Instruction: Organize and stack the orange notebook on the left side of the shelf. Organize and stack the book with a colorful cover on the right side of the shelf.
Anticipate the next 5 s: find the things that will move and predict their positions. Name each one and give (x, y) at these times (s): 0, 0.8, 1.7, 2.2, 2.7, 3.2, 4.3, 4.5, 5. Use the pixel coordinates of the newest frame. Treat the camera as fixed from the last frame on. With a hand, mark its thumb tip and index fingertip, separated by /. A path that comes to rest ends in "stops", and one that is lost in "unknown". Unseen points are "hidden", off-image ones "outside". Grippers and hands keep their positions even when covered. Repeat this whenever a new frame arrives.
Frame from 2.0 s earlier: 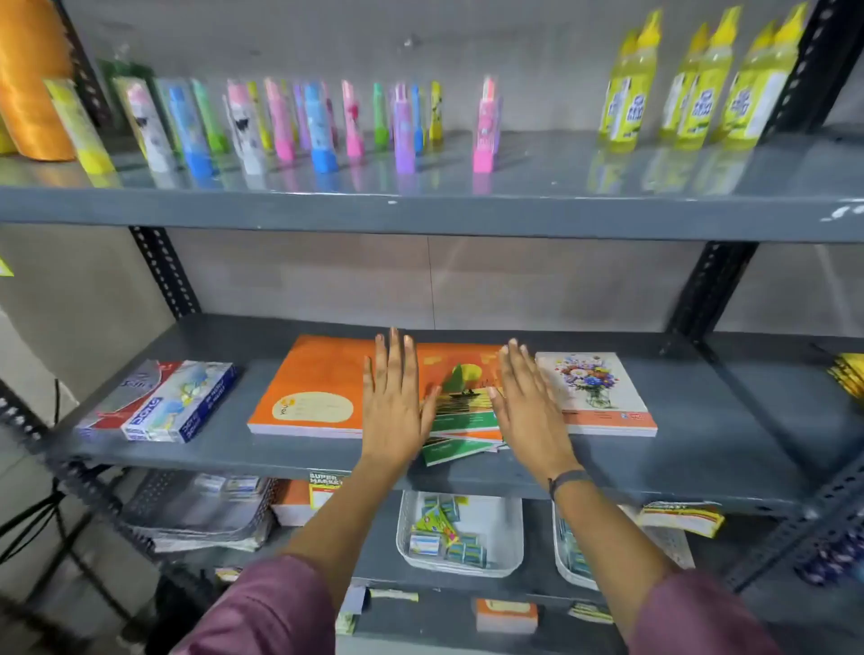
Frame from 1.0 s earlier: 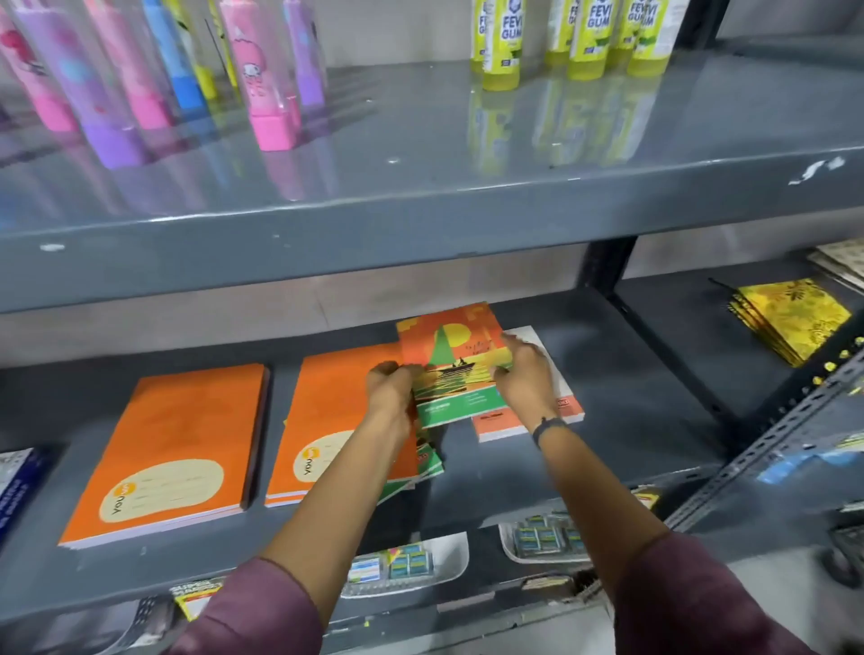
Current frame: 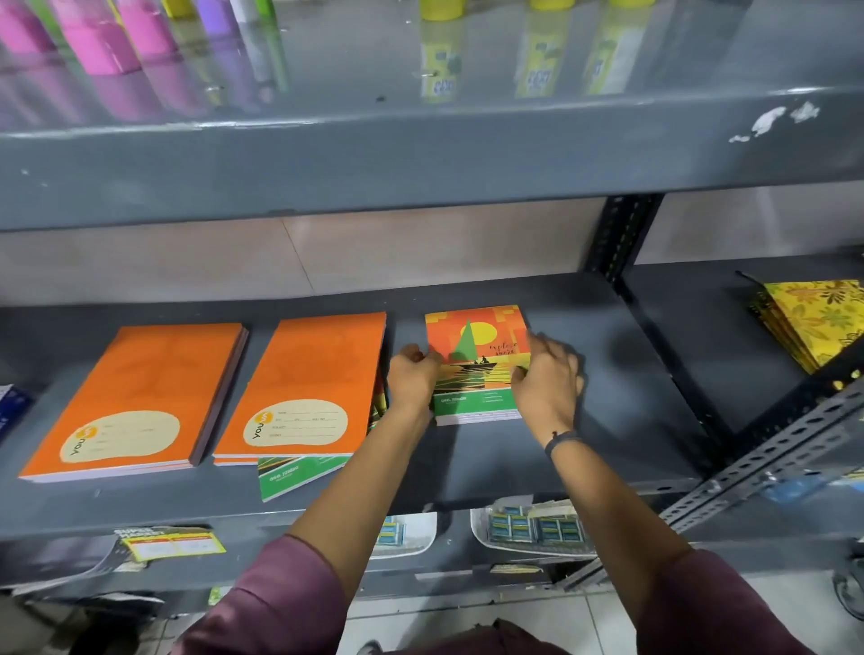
orange notebook: (311, 382) (321, 380) (142, 388) stops
sailboat cover book: (297, 473) (297, 473) (297, 473) (297, 473) (194, 433) (263, 409) (479, 359) (473, 358) (484, 357)
orange notebook: hidden hidden (294, 362) (294, 362) (294, 362) (294, 362) (294, 362) (294, 362) (316, 389)
left hand: (441, 351)/(439, 347) (255, 386)/(256, 385) (57, 398)/(71, 389) (97, 384)/(113, 358) (243, 411)/(239, 409) (256, 402)/(267, 383) (449, 347)/(428, 326) (387, 341)/(375, 327) (265, 386)/(254, 391)
right hand: (520, 365)/(526, 331) (357, 392)/(375, 364) (201, 399)/(213, 364) (251, 371)/(261, 344) (337, 403)/(360, 384) (347, 385)/(373, 368) (523, 361)/(527, 341) (494, 352)/(495, 326) (349, 400)/(366, 385)

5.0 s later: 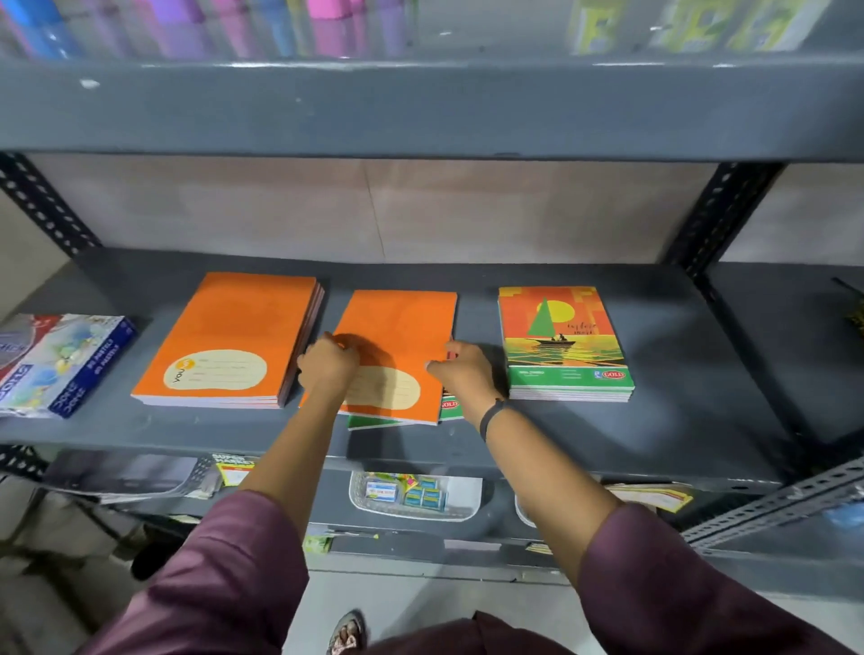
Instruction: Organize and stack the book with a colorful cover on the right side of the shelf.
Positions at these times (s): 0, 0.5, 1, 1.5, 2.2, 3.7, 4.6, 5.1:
orange notebook: (391, 351) (367, 333) (222, 332) stops
sailboat cover book: (405, 420) (405, 420) (405, 420) (405, 420) (387, 372) (558, 337) stops
left hand: (345, 343)/(332, 347) (295, 327)/(308, 318) (157, 326)/(168, 323) (150, 318)/(152, 307) (351, 386)/(363, 367) (529, 351)/(511, 344) (540, 397)/(512, 359) (525, 324)/(532, 329)
right hand: (425, 364)/(439, 353) (408, 351)/(410, 343) (269, 347)/(277, 330) (295, 336)/(313, 321) (434, 379)/(445, 360) (579, 350)/(593, 326) (600, 402)/(603, 343) (599, 328)/(582, 329)

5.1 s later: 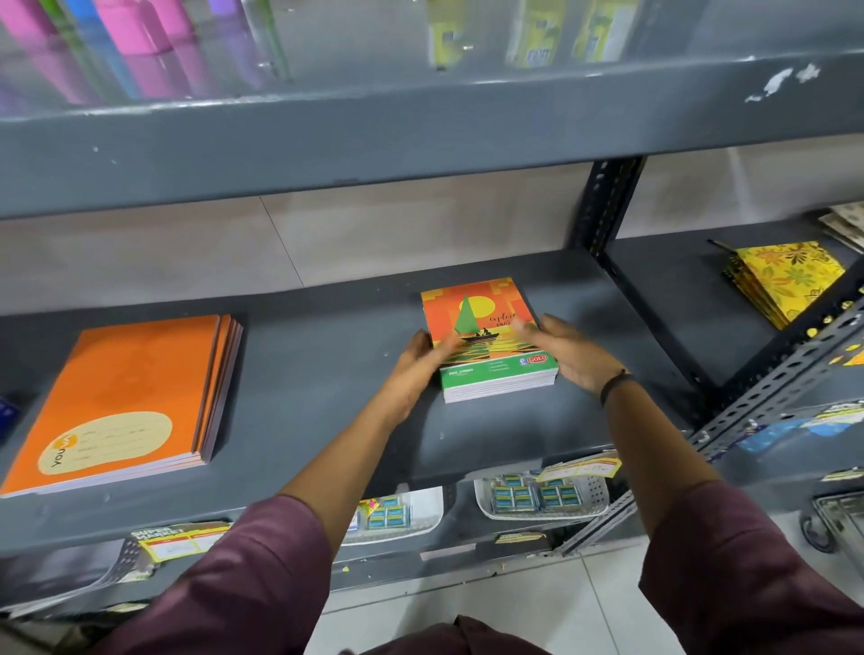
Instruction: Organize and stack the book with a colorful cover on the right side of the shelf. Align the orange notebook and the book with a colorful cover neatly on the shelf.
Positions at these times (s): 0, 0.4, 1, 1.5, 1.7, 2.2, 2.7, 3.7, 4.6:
orange notebook: (121, 396) (121, 396) (121, 396) (125, 397) (114, 397) (125, 392) (132, 391) (154, 386) (251, 371)
left hand: (447, 328)/(457, 330) (409, 287)/(443, 311) (58, 392)/(52, 388) (61, 399)/(81, 396) (46, 484)/(74, 434) (69, 494)/(71, 437) (73, 491)/(66, 441) outside/(101, 382) (185, 327)/(173, 305)
right hand: (515, 319)/(502, 322) (531, 286)/(505, 324) (230, 404)/(249, 410) (153, 404)/(175, 406) (151, 478)/(187, 417) (173, 475)/(204, 433) (178, 472)/(210, 429) (226, 346)/(226, 374) (322, 328)/(330, 331)

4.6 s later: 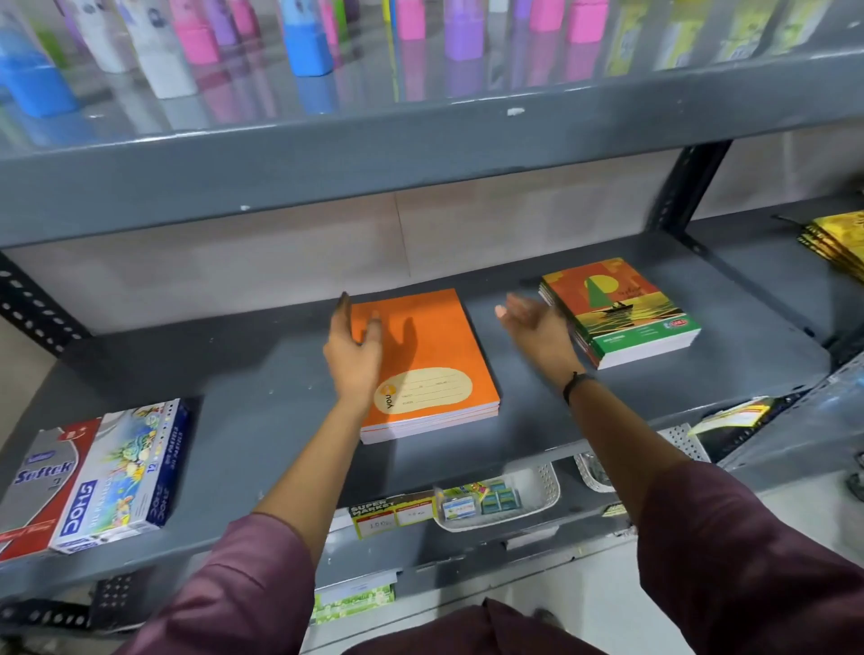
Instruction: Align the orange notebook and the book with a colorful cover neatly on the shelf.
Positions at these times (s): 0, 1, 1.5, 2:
sailboat cover book: (617, 307) (614, 305) (543, 318) (548, 318)
left hand: (378, 312)/(353, 296) (572, 300)/(568, 313) (513, 280)/(499, 312) (526, 294)/(503, 309)
right hand: (502, 305)/(499, 309) (669, 270)/(637, 299) (596, 286)/(569, 308) (591, 299)/(586, 297)

